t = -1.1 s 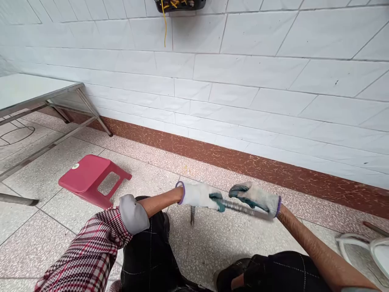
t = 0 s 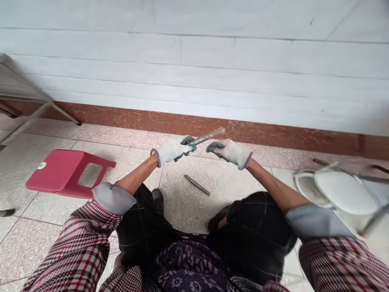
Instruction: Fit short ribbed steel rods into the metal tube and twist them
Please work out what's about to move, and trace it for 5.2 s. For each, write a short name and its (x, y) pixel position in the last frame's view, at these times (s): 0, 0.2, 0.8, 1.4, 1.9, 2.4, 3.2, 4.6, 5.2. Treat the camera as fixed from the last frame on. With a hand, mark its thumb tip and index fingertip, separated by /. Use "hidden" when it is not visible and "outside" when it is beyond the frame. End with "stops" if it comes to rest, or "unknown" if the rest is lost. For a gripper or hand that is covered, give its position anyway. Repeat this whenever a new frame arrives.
long ribbed metal tube: (202, 139) (212, 154) (204, 143) (214, 146) (230, 123) (219, 131) (214, 128) (210, 132) (206, 135)
right hand: (210, 152)/(207, 154) (215, 152)/(211, 154) (209, 153)/(209, 152) (232, 147)/(221, 137) (243, 145)/(246, 140) (235, 151)/(236, 145) (232, 150)/(232, 144) (226, 150)/(223, 157) (220, 153)/(225, 159)

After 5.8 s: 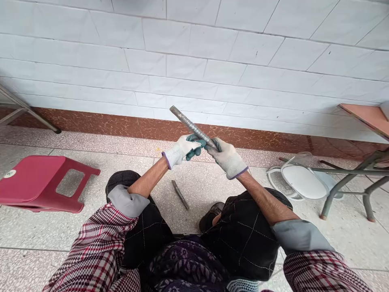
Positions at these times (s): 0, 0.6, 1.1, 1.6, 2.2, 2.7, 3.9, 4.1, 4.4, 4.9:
long ribbed metal tube: (194, 129) (199, 121) (193, 126) (189, 129) (194, 126) (193, 127) (199, 136) (192, 138) (194, 134) (179, 124)
left hand: (203, 146)/(206, 145) (204, 147)/(205, 147) (202, 149)/(209, 139) (201, 147)/(207, 140) (201, 146)/(207, 138) (206, 147)/(208, 144) (200, 154)/(203, 152) (202, 152)/(203, 150) (205, 144)/(202, 140) (193, 134)/(190, 132)
right hand: (205, 148)/(209, 149) (208, 144)/(213, 147) (207, 147)/(205, 154) (205, 148)/(203, 155) (207, 145)/(208, 151) (207, 149)/(206, 157) (207, 151)/(206, 154) (202, 157)/(205, 159) (204, 149)/(207, 148) (191, 140)/(193, 142)

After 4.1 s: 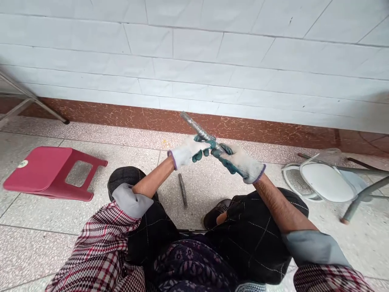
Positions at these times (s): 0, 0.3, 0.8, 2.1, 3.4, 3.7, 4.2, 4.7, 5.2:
long ribbed metal tube: (202, 133) (204, 128) (187, 117) (191, 110) (189, 119) (188, 120) (192, 119) stops
left hand: (213, 149)/(214, 147) (217, 140)/(214, 136) (204, 129)/(201, 126) (197, 130)/(197, 131) (197, 130)/(198, 129) (196, 132)/(197, 131) (199, 128)/(200, 126) (199, 132)/(204, 128) (200, 131)/(203, 126)
right hand: (213, 155)/(216, 157) (215, 146)/(219, 145) (201, 135)/(203, 138) (203, 127)/(206, 132) (198, 137)/(200, 137) (204, 138)/(203, 133) (200, 138)/(200, 142) (200, 140)/(205, 145) (201, 136)/(203, 140)

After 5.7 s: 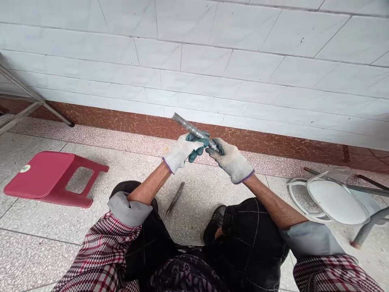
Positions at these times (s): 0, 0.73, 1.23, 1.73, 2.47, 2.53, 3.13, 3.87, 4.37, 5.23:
long ribbed metal tube: (197, 132) (199, 130) (199, 131) (200, 133) (201, 188) (203, 202) (224, 137) (228, 136) (219, 170) (220, 169)
short ribbed steel rod: (176, 198) (176, 198) (176, 198) (176, 198) (176, 198) (176, 198) (176, 198) (174, 197) (171, 194) (180, 188)
left hand: (205, 144)/(209, 136) (204, 146)/(210, 137) (205, 146)/(209, 142) (206, 146)/(211, 140) (203, 158)/(203, 157) (203, 160)/(203, 159) (207, 160)/(211, 161) (209, 168)/(212, 169) (211, 169)/(211, 169) (211, 171)/(211, 171)
right hand: (207, 151)/(209, 148) (211, 149)/(209, 157) (210, 153)/(212, 157) (213, 149)/(209, 156) (224, 204)/(222, 200) (220, 203)/(222, 199) (238, 164)/(230, 164) (238, 154)/(238, 155) (227, 180)/(229, 177) (228, 175)/(228, 172)

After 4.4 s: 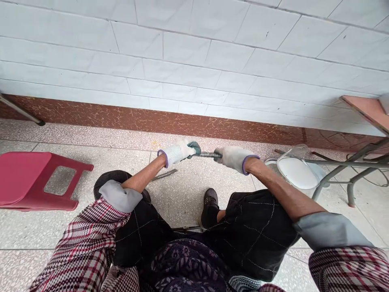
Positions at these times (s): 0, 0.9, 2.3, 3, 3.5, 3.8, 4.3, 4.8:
long ribbed metal tube: (205, 154) (206, 153) (199, 172) (207, 135) (208, 160) (204, 134) (195, 171) (205, 126)
short ribbed steel rod: (163, 175) (171, 171) (159, 185) (166, 181) (173, 173) (173, 173) (173, 175) (179, 170)
left hand: (199, 153)/(199, 154) (198, 155)/(198, 156) (200, 150)/(200, 149) (201, 154)/(204, 154) (199, 161)/(201, 159) (201, 149)/(207, 148) (194, 151)/(197, 149) (199, 150)/(203, 149)
right hand: (213, 162)/(215, 160) (213, 158)/(214, 156) (212, 167)/(211, 166) (216, 146)/(216, 147) (212, 163)/(212, 160) (215, 144)/(216, 140) (209, 166)/(211, 164) (216, 142)/(214, 140)

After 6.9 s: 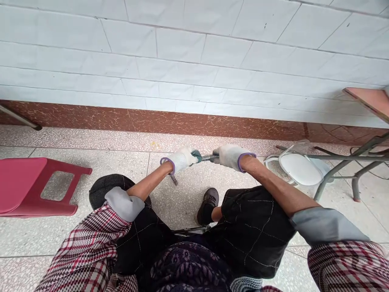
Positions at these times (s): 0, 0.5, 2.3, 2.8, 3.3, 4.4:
long ribbed metal tube: (204, 158) (201, 128) (209, 145) (209, 145) (208, 145) (208, 151)
short ribbed steel rod: (171, 174) (181, 166) (173, 175) stops
right hand: (208, 155)/(213, 155) (212, 139)/(214, 142) (215, 150)/(218, 148) unknown

